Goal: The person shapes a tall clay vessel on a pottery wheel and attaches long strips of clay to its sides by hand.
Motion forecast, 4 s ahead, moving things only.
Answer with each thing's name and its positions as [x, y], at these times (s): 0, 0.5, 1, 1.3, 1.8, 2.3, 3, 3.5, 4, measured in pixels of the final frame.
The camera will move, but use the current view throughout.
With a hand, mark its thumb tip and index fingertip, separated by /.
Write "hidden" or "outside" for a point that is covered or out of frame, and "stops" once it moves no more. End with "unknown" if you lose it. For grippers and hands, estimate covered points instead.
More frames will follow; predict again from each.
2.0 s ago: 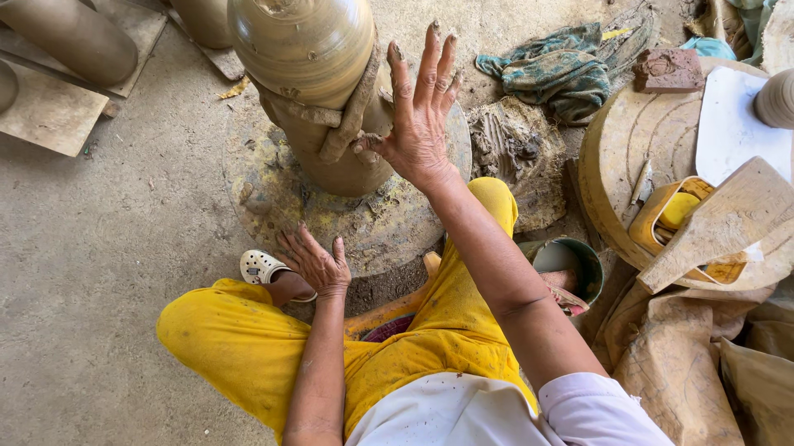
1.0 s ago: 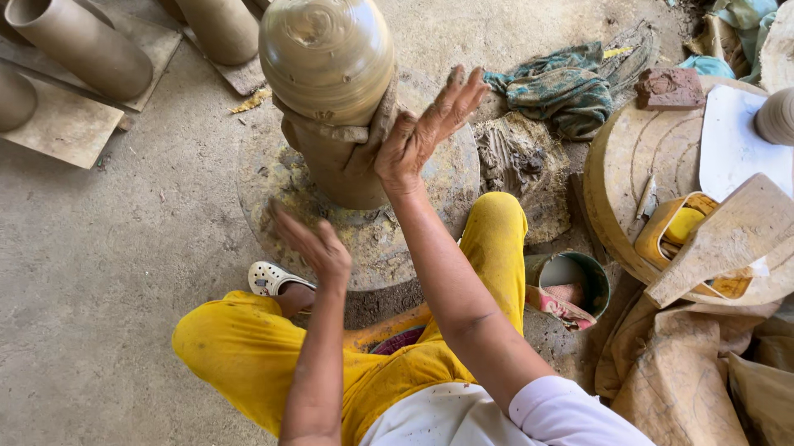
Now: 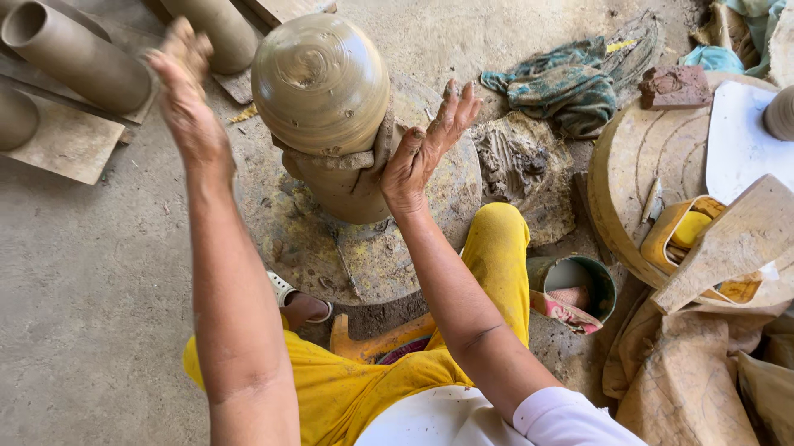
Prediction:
left hand: [159, 80]/[193, 37] [248, 131]/[277, 120] [247, 133]/[271, 122] [247, 138]/[271, 127] [242, 147]/[273, 128] [250, 163]/[281, 135] [254, 173]/[276, 142] [263, 179]/[279, 148] [276, 184]/[290, 164]
right hand: [418, 133]/[453, 83] [419, 126]/[452, 81] [417, 124]/[456, 85] [416, 122]/[453, 82] [411, 108]/[450, 71] [388, 143]/[436, 98] [376, 140]/[431, 87] [372, 142]/[428, 85] [365, 145]/[429, 86]

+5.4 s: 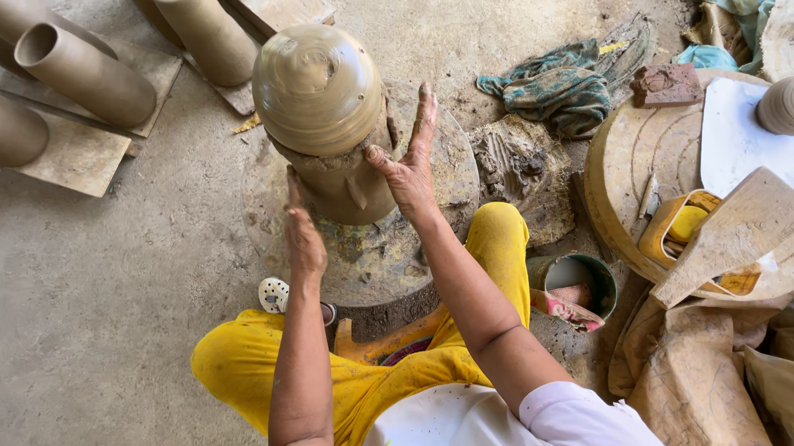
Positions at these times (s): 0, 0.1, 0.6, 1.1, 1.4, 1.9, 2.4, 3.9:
left hand: [289, 215]/[283, 170] [295, 213]/[291, 170] [310, 213]/[295, 175] [327, 214]/[300, 178] [317, 218]/[291, 178] [341, 217]/[304, 180] [363, 219]/[314, 187] [367, 215]/[309, 190]

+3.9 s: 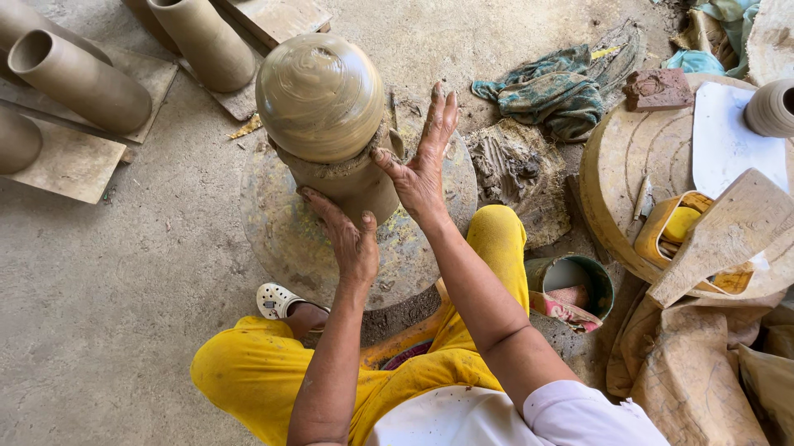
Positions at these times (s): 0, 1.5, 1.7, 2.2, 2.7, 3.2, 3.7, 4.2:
left hand: [368, 216]/[308, 191] [362, 217]/[302, 204] [374, 210]/[314, 192] [391, 213]/[326, 198] [355, 202]/[290, 169] [363, 200]/[306, 179] [374, 205]/[312, 185] [385, 214]/[325, 187]

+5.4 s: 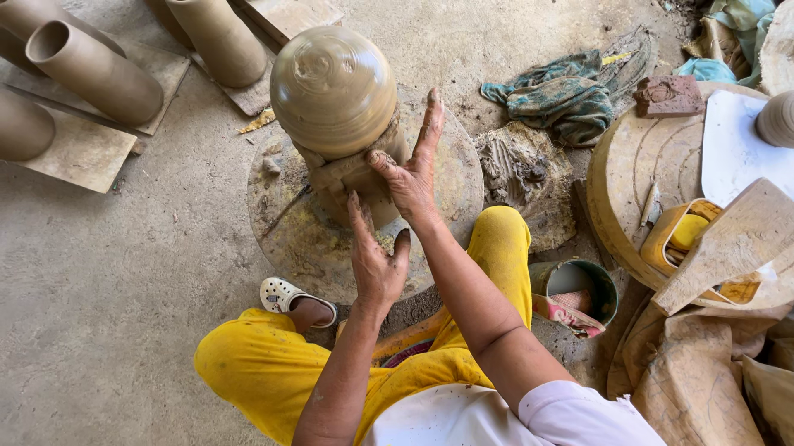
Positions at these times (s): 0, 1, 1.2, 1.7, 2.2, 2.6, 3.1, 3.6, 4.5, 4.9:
tall clay vessel with domed top: [342, 126] [340, 125] [335, 123] [337, 130] [337, 130] [337, 130] [332, 114] [321, 108] [328, 126] [334, 128]
left hand: [404, 232]/[349, 191] [327, 272]/[283, 276] [332, 272]/[295, 287] [364, 279]/[314, 283] [315, 290]/[286, 299] [323, 283]/[304, 291] [346, 276]/[313, 292] [330, 276]/[308, 292] [282, 182]/[267, 134] [290, 175]/[270, 130]
right hand: [365, 157]/[437, 91] [349, 173]/[433, 95] [356, 175]/[439, 95] [422, 141]/[452, 110] [368, 198]/[442, 137] [378, 200]/[433, 149] [385, 209]/[403, 165] [399, 222]/[407, 213] [414, 227]/[416, 212] [412, 224]/[415, 212]

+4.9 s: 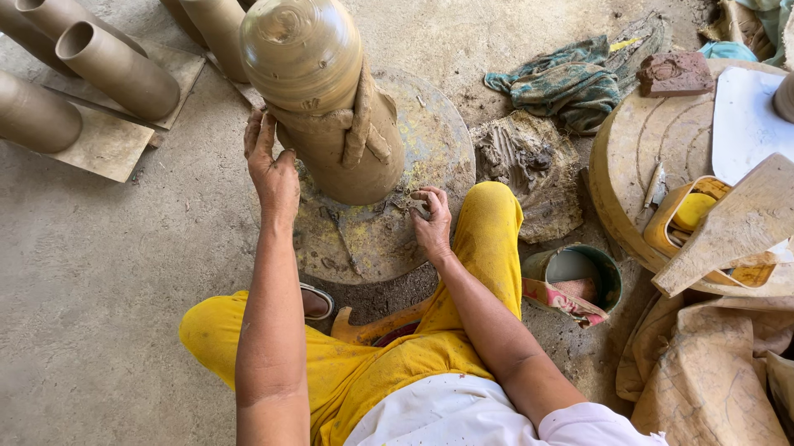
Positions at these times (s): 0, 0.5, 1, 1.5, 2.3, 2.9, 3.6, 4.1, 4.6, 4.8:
tall clay vessel with domed top: [320, 99] [337, 96] [337, 96] [337, 96] [337, 96] [337, 96] [289, 106] [302, 110] stops
round clay-stained pottery wheel: [362, 177] [362, 177] [362, 177] [373, 177] [313, 157] [347, 183] stops
left hand: [289, 154]/[270, 110] [287, 155]/[261, 110] [297, 199]/[262, 173] [336, 266]/[304, 251] [291, 276]/[247, 266] [306, 280]/[261, 265] stops
right hand: [411, 209]/[413, 197] [412, 207]/[415, 195] [419, 182]/[427, 178] [434, 147]/[439, 137] [542, 239]/[540, 234] [549, 197]/[547, 196] [369, 108]/[366, 95] [391, 121]/[394, 115] [390, 131]/[394, 124] [382, 122]/[386, 112]

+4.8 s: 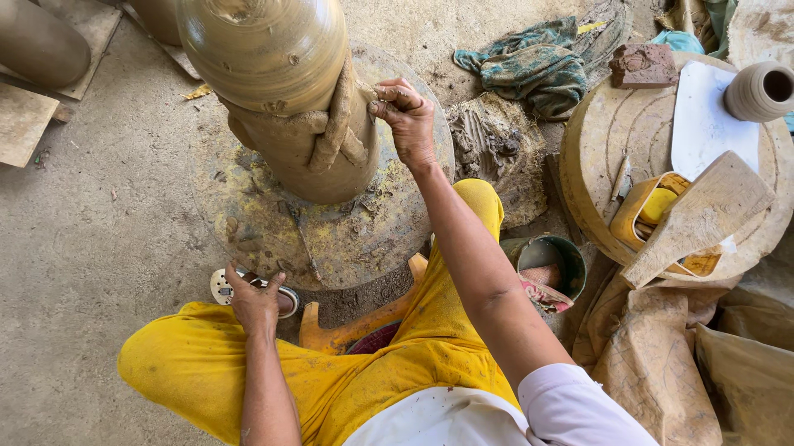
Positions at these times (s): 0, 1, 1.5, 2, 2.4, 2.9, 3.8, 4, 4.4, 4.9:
left hand: [285, 276]/[230, 263] [284, 277]/[231, 263] [285, 277]/[229, 262] [285, 275]/[231, 261] [284, 277]/[227, 263] [284, 276]/[228, 263] [285, 275]/[227, 262] [282, 273]/[226, 263] [278, 274]/[224, 261] [256, 266]/[196, 262]
right hand: [370, 106]/[375, 95] [381, 134]/[378, 118] [371, 125]/[381, 84] [373, 124]/[388, 88] [408, 128]/[405, 102] [380, 126]/[377, 103] [388, 118]/[377, 108] [372, 107]/[367, 81] [374, 109]/[369, 81] [399, 115]/[375, 114]

